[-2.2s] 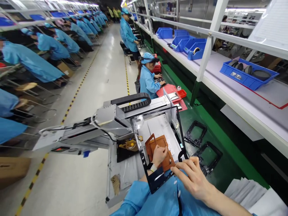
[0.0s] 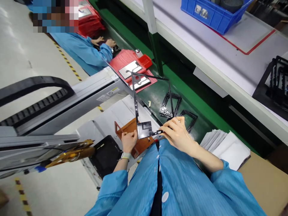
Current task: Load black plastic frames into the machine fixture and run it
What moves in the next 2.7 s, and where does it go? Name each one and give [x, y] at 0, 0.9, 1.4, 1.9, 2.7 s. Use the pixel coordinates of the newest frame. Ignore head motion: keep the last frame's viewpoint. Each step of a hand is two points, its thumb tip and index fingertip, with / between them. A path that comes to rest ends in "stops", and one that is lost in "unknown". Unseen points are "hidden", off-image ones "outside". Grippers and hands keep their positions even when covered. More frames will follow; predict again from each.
black plastic frame: [152, 105] [208, 102] stops
black plastic frame: [186, 122] [186, 122] [184, 121] [135, 133] [128, 136]
orange hinged fixture lid: hidden [120, 133] [115, 134] [112, 138] [125, 136]
right hand: [161, 132]/[158, 130] [187, 123]/[188, 123] [176, 132]/[176, 131] [147, 146]/[147, 146] [162, 138]/[160, 136]

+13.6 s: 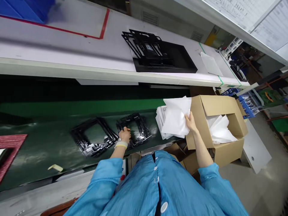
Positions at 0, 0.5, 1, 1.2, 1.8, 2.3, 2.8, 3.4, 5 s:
black plastic frame: hidden hidden hidden hidden outside outside hidden hidden [123, 99]
white protective sleeve: [176, 116] [184, 117] [175, 114] [172, 112] stops
right hand: [184, 114]/[185, 113] [188, 114]/[187, 114] [178, 110]/[180, 104] [140, 120]/[139, 117] outside outside outside outside [127, 109]/[127, 109]

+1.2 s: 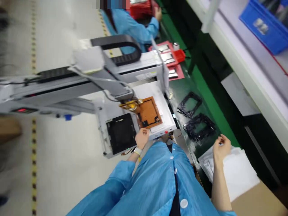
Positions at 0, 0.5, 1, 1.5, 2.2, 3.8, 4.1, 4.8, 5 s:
black plastic frame: hidden [119, 132] [119, 133] [58, 155] [83, 151] [222, 114] stops
black plastic frame: hidden hidden hidden hidden [190, 105] [190, 105] [190, 105] [152, 117] [123, 131]
black hinged fixture lid: [122, 133] [117, 132] [87, 144] [87, 144] [92, 141] hidden hidden [92, 139] [90, 139]
left hand: [147, 131]/[147, 131] [129, 127]/[129, 127] [76, 143]/[73, 147] [77, 142]/[78, 145] [86, 137]/[88, 142] unknown
right hand: [219, 140]/[220, 137] [141, 142]/[140, 140] [128, 146]/[129, 145] [101, 170]/[92, 173] [129, 171]/[123, 171] [214, 119]/[213, 118] [183, 113]/[182, 112] [155, 134]/[153, 133] [134, 146]/[132, 145]

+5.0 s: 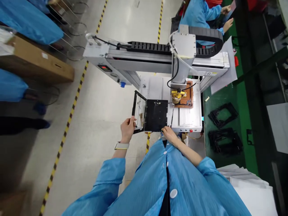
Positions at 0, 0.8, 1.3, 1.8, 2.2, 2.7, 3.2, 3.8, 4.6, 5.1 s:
black plastic frame: [162, 116] [156, 116] hidden hidden hidden hidden hidden hidden hidden hidden
black plastic frame: hidden hidden hidden hidden [240, 191] [252, 201] outside [234, 192] [238, 189] [234, 167]
white protective sleeve: [254, 197] [254, 197] [254, 197] [240, 200] outside outside outside stops
white protective sleeve: hidden hidden hidden hidden [244, 195] [259, 210] outside [244, 203] [245, 197] outside
black hinged fixture lid: [139, 112] [148, 111] [155, 116] hidden hidden hidden hidden hidden outside outside
left hand: [133, 117]/[135, 121] [153, 119]/[152, 121] [165, 123]/[162, 123] [201, 150]/[197, 148] [230, 181]/[227, 174] [245, 188]/[237, 179] [272, 208]/[260, 195] [279, 182]/[259, 176] [241, 177]/[231, 170] [244, 155]/[230, 153]
right hand: [163, 133]/[161, 131] [159, 141]/[156, 131] [222, 172]/[222, 166] outside outside outside outside [259, 204]/[243, 190] [266, 215]/[248, 211] outside

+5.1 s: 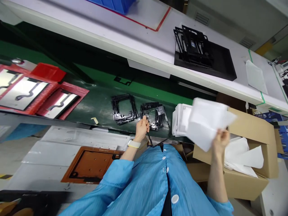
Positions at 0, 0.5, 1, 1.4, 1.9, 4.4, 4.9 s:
black plastic frame: [94, 166] [94, 166] [94, 166] [94, 166] [94, 166] outside outside
black plastic frame: [158, 126] [156, 131] [164, 142] [187, 117] [182, 119] [185, 117] [185, 117]
white protective sleeve: [208, 123] [222, 137] [240, 155] [240, 155] [240, 155] hidden hidden
orange hinged fixture lid: [93, 166] [93, 166] [93, 166] [93, 166] [86, 168] hidden [50, 181]
left hand: [146, 116]/[146, 125] [149, 114]/[145, 123] [166, 134]/[162, 134] [127, 144]/[128, 141] [108, 149]/[108, 144] unknown

